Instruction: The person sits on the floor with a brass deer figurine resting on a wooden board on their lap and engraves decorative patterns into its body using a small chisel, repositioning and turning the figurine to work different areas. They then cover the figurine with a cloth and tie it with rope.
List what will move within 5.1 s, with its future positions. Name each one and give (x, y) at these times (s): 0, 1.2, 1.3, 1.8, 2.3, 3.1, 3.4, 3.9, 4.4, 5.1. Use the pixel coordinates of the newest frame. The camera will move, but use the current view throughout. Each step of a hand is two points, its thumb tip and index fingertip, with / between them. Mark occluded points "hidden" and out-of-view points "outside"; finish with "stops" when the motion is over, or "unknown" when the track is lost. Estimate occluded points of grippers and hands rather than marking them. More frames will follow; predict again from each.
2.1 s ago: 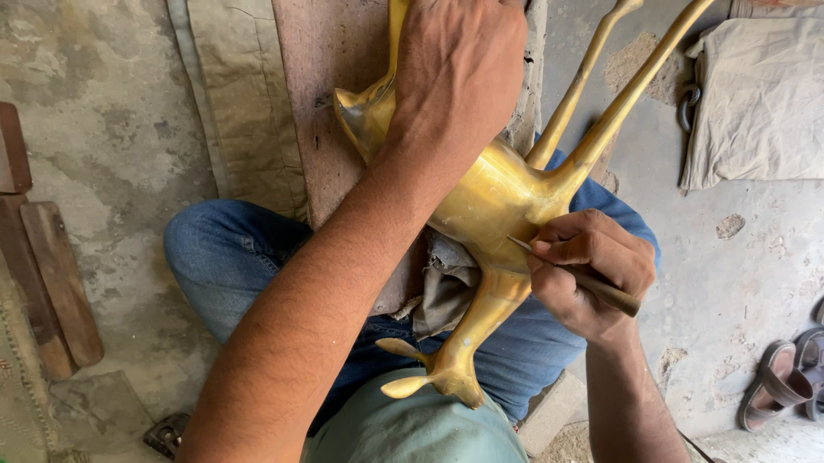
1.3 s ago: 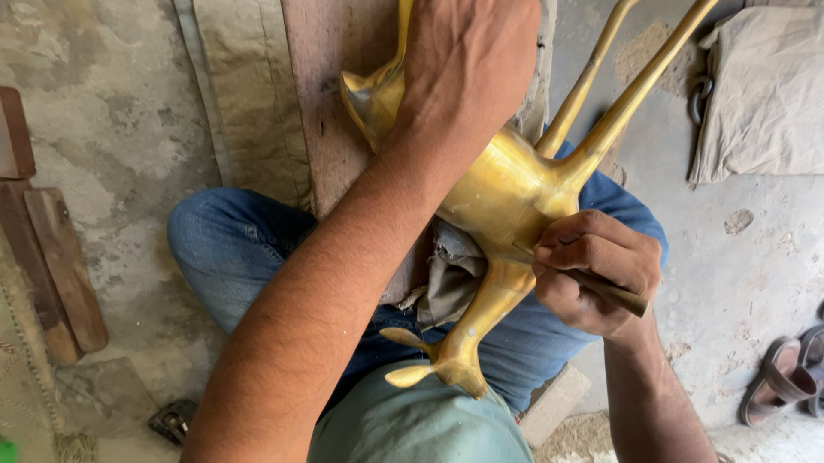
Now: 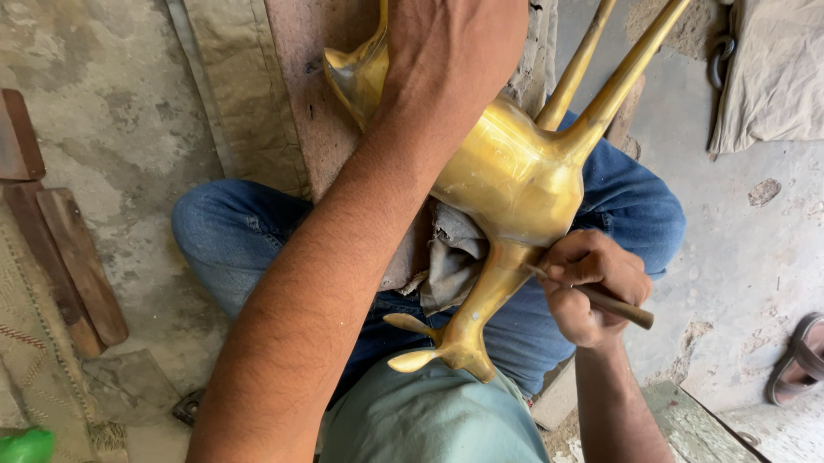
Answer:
brass deer figurine: (479, 159) (478, 159) (477, 158) (467, 155) (464, 153) (462, 151) (463, 151) (461, 149) (463, 156) (465, 157)
small chisel with wooden handle: (590, 295) (536, 345) (521, 352) (638, 216) (618, 200) (620, 197) (615, 208) (605, 211) (601, 214) (618, 219)
left hand: outside/(491, 15) outside/(489, 2) outside outside outside outside outside outside outside outside
right hand: (552, 271)/(561, 276) (509, 323)/(512, 327) (499, 331)/(501, 335) (614, 203)/(613, 190) (589, 187)/(590, 180) (587, 183)/(593, 175) (591, 185)/(598, 188) (583, 185)/(587, 188) (571, 202)/(577, 200) (575, 221)/(582, 221)

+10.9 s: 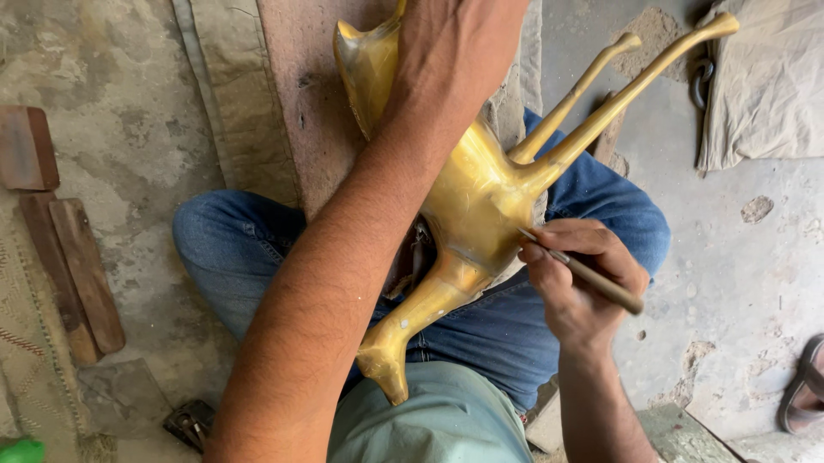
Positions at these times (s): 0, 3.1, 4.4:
brass deer figurine: (461, 170) (468, 178) (474, 183)
small chisel with wooden handle: (579, 269) (587, 231) (543, 262)
left hand: outside/(492, 9) outside/(495, 4) outside/(503, 27)
right hand: (542, 251)/(552, 241) (538, 226)/(546, 224) (500, 231)/(521, 241)

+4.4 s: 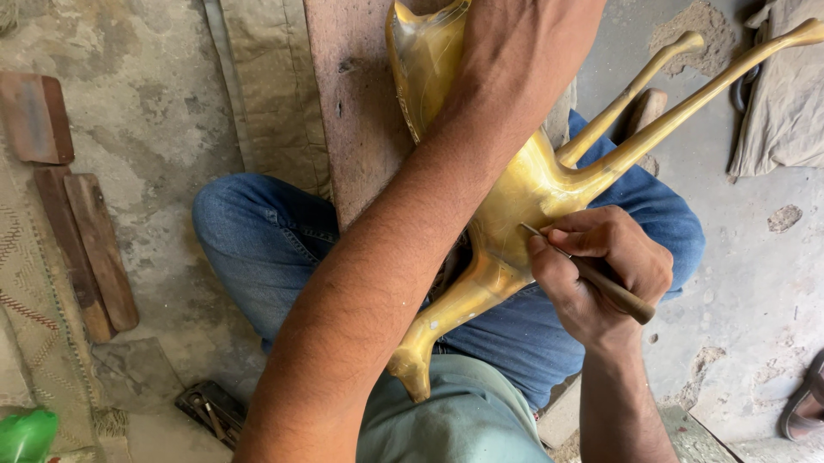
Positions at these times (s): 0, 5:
small chisel with wooden handle: (587, 271) (570, 320)
right hand: (542, 236)/(564, 248) (535, 281)/(548, 291)

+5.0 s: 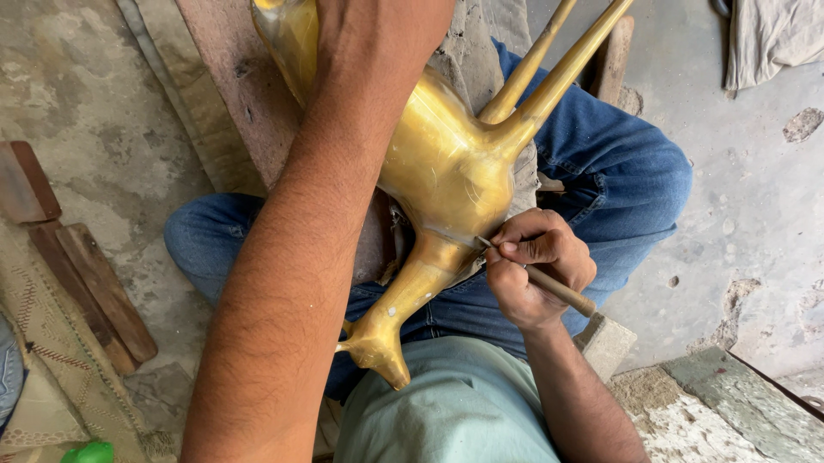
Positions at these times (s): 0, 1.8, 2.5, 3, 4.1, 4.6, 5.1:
brass deer figurine: hidden (381, 137) (401, 125) (398, 133) (375, 143) stops
small chisel with wooden handle: (538, 277) (585, 255) (588, 197) (570, 261) (527, 274) (525, 281) (525, 296)
right hand: (498, 244)/(511, 251) (548, 243)/(557, 233) (555, 184)/(565, 178) (538, 246)/(543, 243) (504, 245)/(510, 249) (497, 254)/(508, 257) (493, 273)/(505, 275)

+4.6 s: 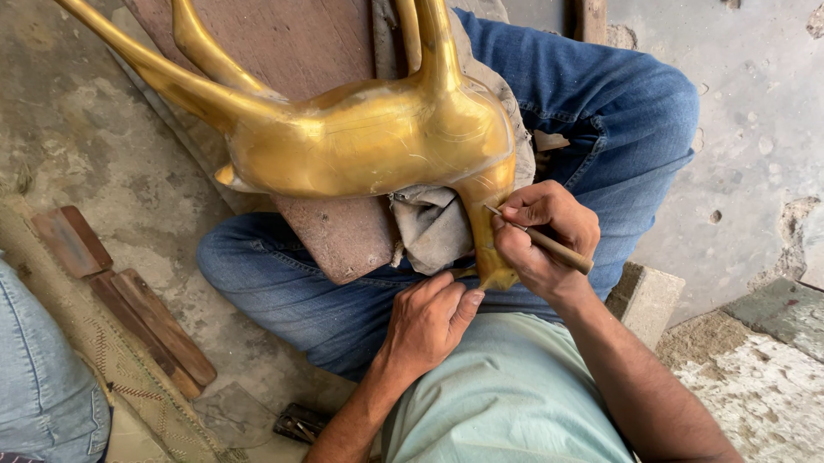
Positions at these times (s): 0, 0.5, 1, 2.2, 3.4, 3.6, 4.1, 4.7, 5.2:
brass deer figurine: (366, 139) (369, 142) (365, 143) (356, 148) (346, 152) stops
small chisel with wooden handle: (538, 238) (541, 253) (538, 273) (554, 216) (556, 225) (556, 217) (559, 205) (554, 236) (553, 241)
left hand: (480, 295)/(459, 306) (480, 295)/(458, 307) (479, 294)/(457, 308) (473, 297)/(450, 310) (470, 298)/(445, 314) (470, 299)/(445, 315) (470, 299)/(447, 315) stops
right hand: (504, 217)/(516, 218) (505, 238)/(516, 236) (505, 255)/(521, 258) (514, 209)/(521, 206) (511, 222)/(528, 221) (513, 217)/(525, 216) (515, 202)/(526, 202) (512, 228)/(524, 228) (511, 230)/(523, 231)

